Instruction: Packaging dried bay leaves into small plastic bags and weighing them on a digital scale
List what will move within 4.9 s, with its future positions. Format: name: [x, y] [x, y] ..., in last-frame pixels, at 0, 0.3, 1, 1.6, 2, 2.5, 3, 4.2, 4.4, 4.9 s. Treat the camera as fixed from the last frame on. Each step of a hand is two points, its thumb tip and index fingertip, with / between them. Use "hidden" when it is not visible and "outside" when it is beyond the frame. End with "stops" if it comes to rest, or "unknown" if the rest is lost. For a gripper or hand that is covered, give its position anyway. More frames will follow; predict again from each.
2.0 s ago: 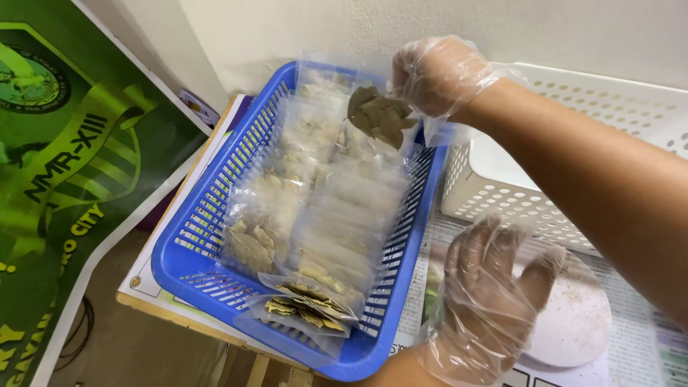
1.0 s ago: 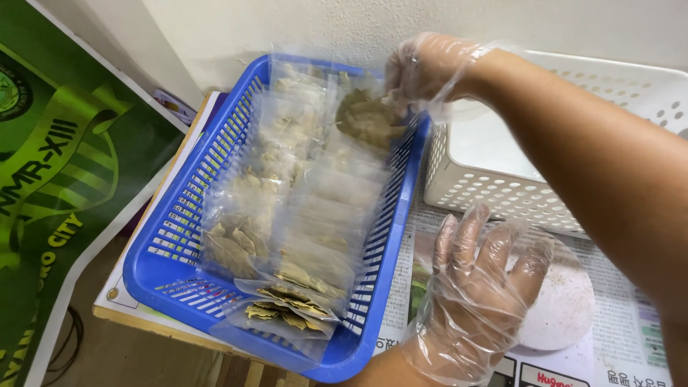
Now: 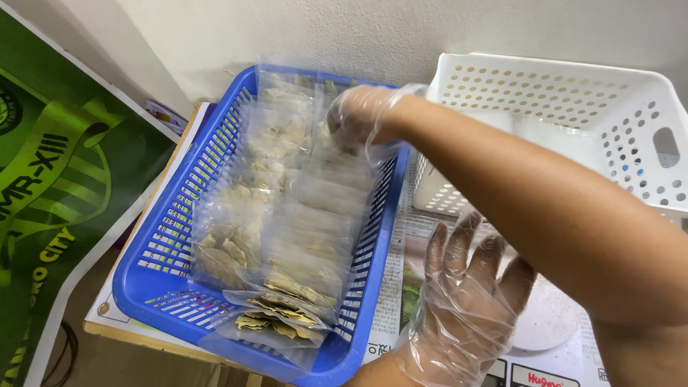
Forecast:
small clear plastic bag: hidden hidden [541, 154] outside outside outside outside outside outside outside
left hand: [517, 271]/[534, 247] [498, 269]/[524, 239] [508, 281]/[516, 249] [534, 279]/[540, 253] outside/[631, 216] outside/[681, 242] outside outside outside outside
right hand: [349, 139]/[339, 144] [388, 91]/[397, 117] [547, 190]/[527, 174] [686, 145]/[674, 144] outside outside outside outside outside outside

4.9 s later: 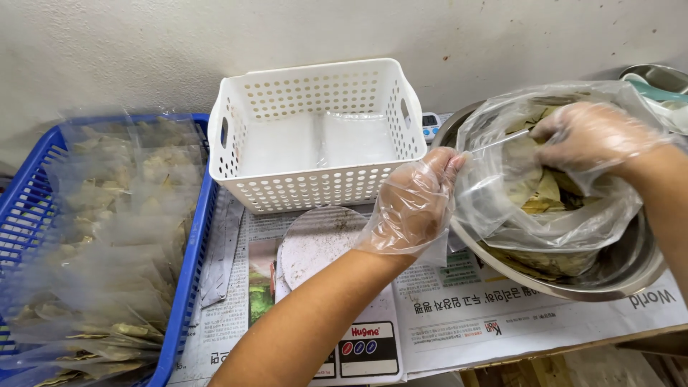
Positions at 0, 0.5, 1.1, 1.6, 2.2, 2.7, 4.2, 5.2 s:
small clear plastic bag: [497, 185] [515, 191] [509, 181] [521, 180] [508, 170] [516, 168] [447, 191] [442, 207]
handful of dried bay leaves: [550, 156] [578, 100] [557, 109] [549, 126] [508, 164] [519, 177] [443, 200] [432, 216]
left hand: [457, 158]/[458, 173] [469, 147]/[480, 166] [468, 145]/[476, 165] [477, 147]/[485, 156] [487, 162]/[465, 132] [487, 209]/[490, 176] [445, 230]/[442, 192] [454, 239]/[457, 220]
right hand: [516, 160]/[531, 152] [598, 98]/[596, 95] [570, 108]/[578, 108] [565, 128]/[567, 130] [522, 161]/[520, 151] [545, 137]/[550, 139] unknown

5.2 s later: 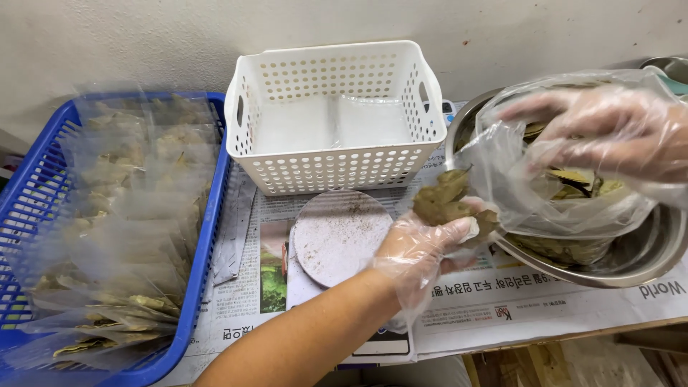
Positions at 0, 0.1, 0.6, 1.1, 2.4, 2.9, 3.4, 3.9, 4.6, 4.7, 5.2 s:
small clear plastic bag: [462, 193] [456, 196] [461, 180] [472, 170] [499, 162] [457, 164] [460, 161] [481, 166] [488, 164] [487, 164] [482, 166]
handful of dried bay leaves: [451, 202] [447, 203] [449, 187] [461, 178] [488, 170] hidden hidden hidden hidden hidden hidden
handful of dried bay leaves: hidden hidden hidden hidden hidden hidden hidden [578, 125] [591, 86] [578, 99] [518, 161]
left hand: [474, 225]/[477, 207] [466, 225]/[460, 200] [453, 200]/[447, 174] [452, 170]/[453, 163] [489, 175]/[483, 169] [464, 192]/[441, 162] [467, 189]/[446, 156] [490, 192]/[471, 167] [496, 189]/[475, 166] [495, 188]/[473, 166] [483, 189]/[461, 166]
right hand: [542, 161]/[523, 178] [560, 136]/[553, 151] [537, 169]/[532, 159] [537, 142]/[540, 130] [521, 134]/[521, 123] [537, 181]/[528, 157] [538, 195]/[527, 166] [596, 104]/[598, 105] [643, 74]/[620, 81] [640, 86]/[625, 82] [537, 142]/[530, 142]

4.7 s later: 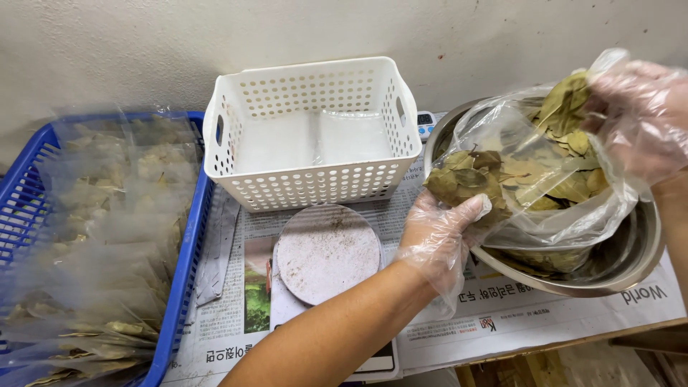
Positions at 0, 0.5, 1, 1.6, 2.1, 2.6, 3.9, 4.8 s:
small clear plastic bag: [473, 177] [468, 181] [384, 201] [316, 254] [310, 256] [310, 256] [302, 204] [141, 138]
handful of dried bay leaves: [564, 105] [505, 171] hidden hidden hidden hidden hidden hidden
left hand: [484, 198]/[462, 176] [472, 200]/[450, 176] [410, 225]/[390, 195] [223, 232]/[221, 216] [263, 244]/[233, 206] [311, 304]/[273, 210] [277, 240]/[250, 195] [277, 232]/[250, 199]
right hand: [623, 92]/[609, 89] [523, 153]/[516, 153] [456, 186]/[449, 144] [360, 220]/[355, 199] [368, 207]/[393, 217] [377, 202]/[397, 226] [308, 176]/[327, 180] [170, 108]/[166, 114]

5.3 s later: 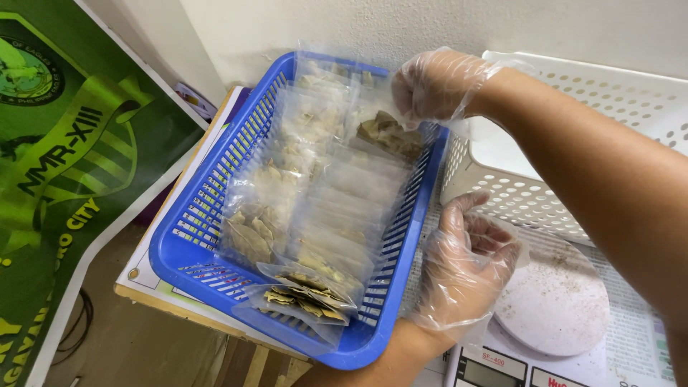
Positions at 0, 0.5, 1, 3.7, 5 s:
small clear plastic bag: [387, 131] [375, 151] [379, 147] hidden hidden
small clear plastic bag: hidden hidden hidden [600, 220] [677, 339]
left hand: [516, 246]/[487, 198] [516, 249]/[488, 203] [521, 251]/[492, 207] outside outside/[666, 316]
right hand: [421, 125]/[407, 124] [394, 140]/[388, 153] [440, 118]/[426, 108] [649, 327]/[663, 319] outside

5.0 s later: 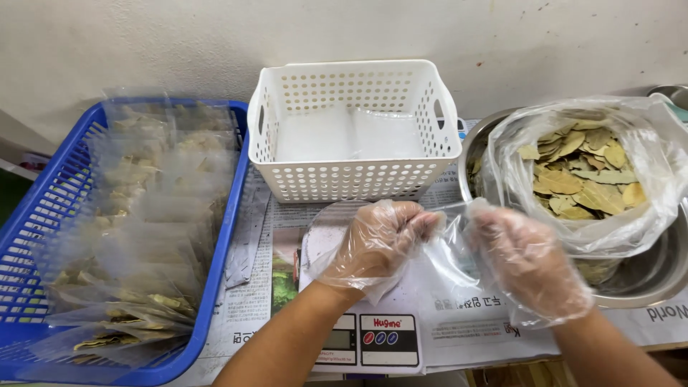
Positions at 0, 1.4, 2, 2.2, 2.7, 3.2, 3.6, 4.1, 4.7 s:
small clear plastic bag: [449, 253] [488, 231] [503, 237] [522, 232] [529, 213] [523, 215] [534, 197] [547, 187] [481, 219]
handful of dried bay leaves: hidden hidden hidden hidden [580, 151] [604, 127] [569, 129] [552, 179] [481, 219]
left hand: [434, 215]/[429, 237] [477, 193]/[475, 214] [499, 201]/[489, 222] [520, 187]/[513, 208] [508, 181]/[510, 188] [486, 175]/[499, 178] [491, 160]/[502, 164] [530, 219]/[520, 164] [472, 229]/[476, 172]
right hand: [489, 226]/[467, 220] [526, 165]/[542, 116] [594, 175]/[586, 154] [539, 191]/[538, 155] [584, 147]/[572, 140] [610, 132]/[615, 132] [582, 129]/[597, 110] [553, 147]/[546, 157] [509, 194]/[482, 195]

